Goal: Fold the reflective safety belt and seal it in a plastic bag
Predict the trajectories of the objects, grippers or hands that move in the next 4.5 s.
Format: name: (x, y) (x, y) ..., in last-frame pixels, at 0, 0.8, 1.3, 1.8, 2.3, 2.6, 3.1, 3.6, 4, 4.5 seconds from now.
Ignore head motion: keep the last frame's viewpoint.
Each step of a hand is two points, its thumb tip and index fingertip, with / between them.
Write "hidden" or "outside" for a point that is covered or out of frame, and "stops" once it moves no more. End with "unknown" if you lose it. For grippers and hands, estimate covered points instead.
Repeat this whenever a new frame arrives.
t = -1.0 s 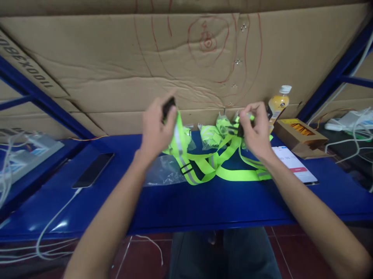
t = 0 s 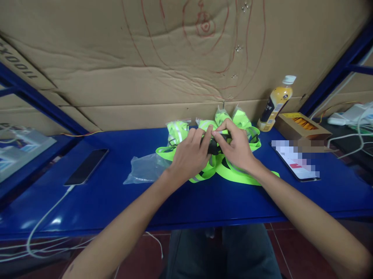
neon green reflective safety belt: (214, 159) (214, 155) (223, 149) (218, 146) (210, 144) (212, 143) (210, 144) (212, 141) (213, 141) (217, 142)
left hand: (206, 148)/(211, 124) (215, 142)/(210, 136) (225, 119)/(220, 120) (211, 133)/(206, 120) (208, 134)/(205, 124) (211, 139)/(210, 127) (210, 140)/(206, 127) (215, 142)/(213, 126) (210, 136)/(207, 134) (213, 144)/(220, 134)
right hand: (213, 129)/(220, 135) (231, 123)/(227, 126) (239, 122)/(224, 111) (224, 132)/(224, 127) (220, 140)/(212, 119) (223, 136)/(219, 132) (230, 139)/(212, 121) (224, 137)/(218, 130) (230, 134)/(212, 124) (220, 148)/(207, 132)

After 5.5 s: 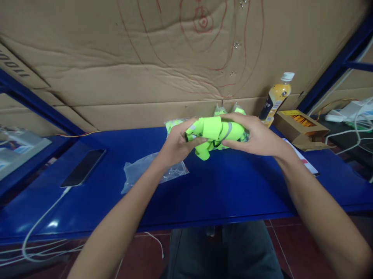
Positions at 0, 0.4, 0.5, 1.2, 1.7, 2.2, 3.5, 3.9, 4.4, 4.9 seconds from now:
neon green reflective safety belt: (213, 134) (214, 133) (214, 132) (207, 134) (212, 130) (209, 140) (211, 140) (211, 133) (212, 137) (212, 143)
left hand: (213, 142)/(209, 130) (210, 135)/(211, 129) (204, 126)/(213, 127) (209, 141)/(208, 125) (212, 134)/(207, 122) (211, 138)/(210, 131) (202, 127)/(215, 134) (196, 116)/(215, 127) (213, 148)/(210, 127) (215, 151)/(212, 130)
right hand: (223, 145)/(216, 123) (220, 142)/(225, 136) (221, 139)/(219, 133) (213, 147)/(209, 120) (224, 133)/(216, 122) (222, 140)/(207, 134) (215, 146)/(215, 139) (220, 137)/(209, 128) (214, 138)/(214, 121) (208, 154)/(206, 134)

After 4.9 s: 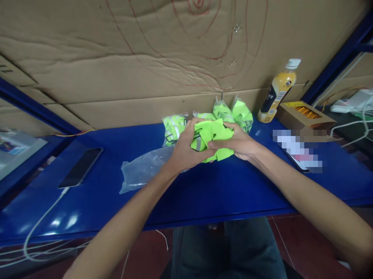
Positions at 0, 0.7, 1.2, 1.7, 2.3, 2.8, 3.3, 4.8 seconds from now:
neon green reflective safety belt: (212, 139) (210, 143) (207, 144) (207, 141) (209, 143) (208, 141) (223, 133) (221, 138)
clear plastic zip bag: (149, 168) (149, 168) (149, 168) (149, 168) (149, 168) (149, 168) (156, 164) (189, 148)
left hand: (215, 147)/(211, 125) (216, 137)/(218, 126) (201, 126)/(202, 133) (194, 121)/(196, 135) (205, 120)/(209, 123) (205, 116)/(213, 132) (183, 173)/(170, 139) (218, 159)/(206, 127)
right hand: (208, 150)/(205, 129) (200, 154)/(200, 133) (197, 150)/(204, 133) (193, 155)/(206, 139) (196, 165)/(200, 137) (198, 150)/(206, 134) (217, 131)/(223, 119) (217, 130)/(223, 117)

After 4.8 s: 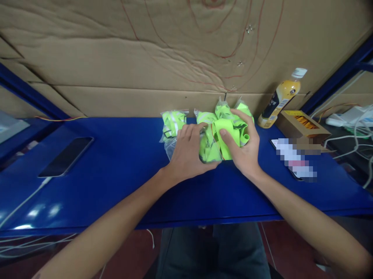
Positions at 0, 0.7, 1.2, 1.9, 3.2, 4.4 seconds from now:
neon green reflective safety belt: (223, 139) (219, 146) (214, 154) (209, 148) (205, 150) (189, 149)
left hand: (216, 161)/(208, 127) (213, 161)/(212, 134) (217, 162)/(216, 139) (215, 165)/(210, 139) (209, 158)/(207, 135) (204, 153)/(208, 131)
right hand: (220, 132)/(227, 118) (215, 145)/(214, 133) (213, 149)/(213, 144) (207, 149)/(205, 132) (204, 151)/(202, 143) (188, 183)/(193, 166)

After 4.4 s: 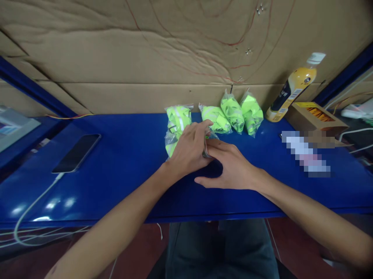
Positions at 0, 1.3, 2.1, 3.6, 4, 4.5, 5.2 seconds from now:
neon green reflective safety belt: (195, 144) (214, 152) (213, 155) (211, 157) (212, 161) (213, 164) (205, 170)
clear plastic zip bag: (189, 144) (213, 149) (212, 152) (211, 154) (211, 158) (211, 160) (204, 167)
left hand: (210, 148)/(215, 125) (220, 130)/(216, 128) (200, 119)/(203, 127) (206, 124)/(204, 127) (213, 129)/(210, 130) (215, 129)/(212, 132) (215, 136)/(213, 139)
right hand: (195, 178)/(200, 162) (222, 126)/(225, 140) (227, 124)/(224, 127) (222, 129)/(224, 128) (218, 134)/(222, 132) (217, 135)/(222, 133) (211, 143)/(216, 140)

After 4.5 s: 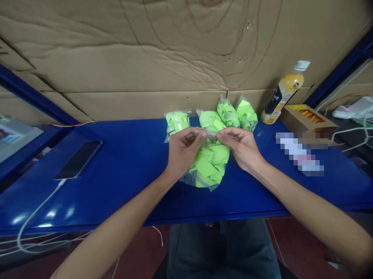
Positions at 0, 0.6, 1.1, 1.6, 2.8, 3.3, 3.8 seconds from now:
neon green reflective safety belt: (209, 165) (203, 171) (172, 150) hidden (134, 141) stops
clear plastic zip bag: (207, 161) (201, 168) (171, 147) hidden (133, 139) stops
bagged neon green reflective belt: (228, 113) (228, 113) (228, 113) (227, 115) (201, 131) (211, 130) (209, 139)
left hand: (211, 133)/(208, 136) (212, 139)/(210, 142) (179, 125)/(175, 124) unknown
right hand: (214, 138)/(218, 136) (208, 146)/(213, 143) (224, 131)/(223, 123) (231, 129)/(233, 117) (226, 134)/(220, 121) (233, 118)/(232, 129) (222, 138)/(224, 141)

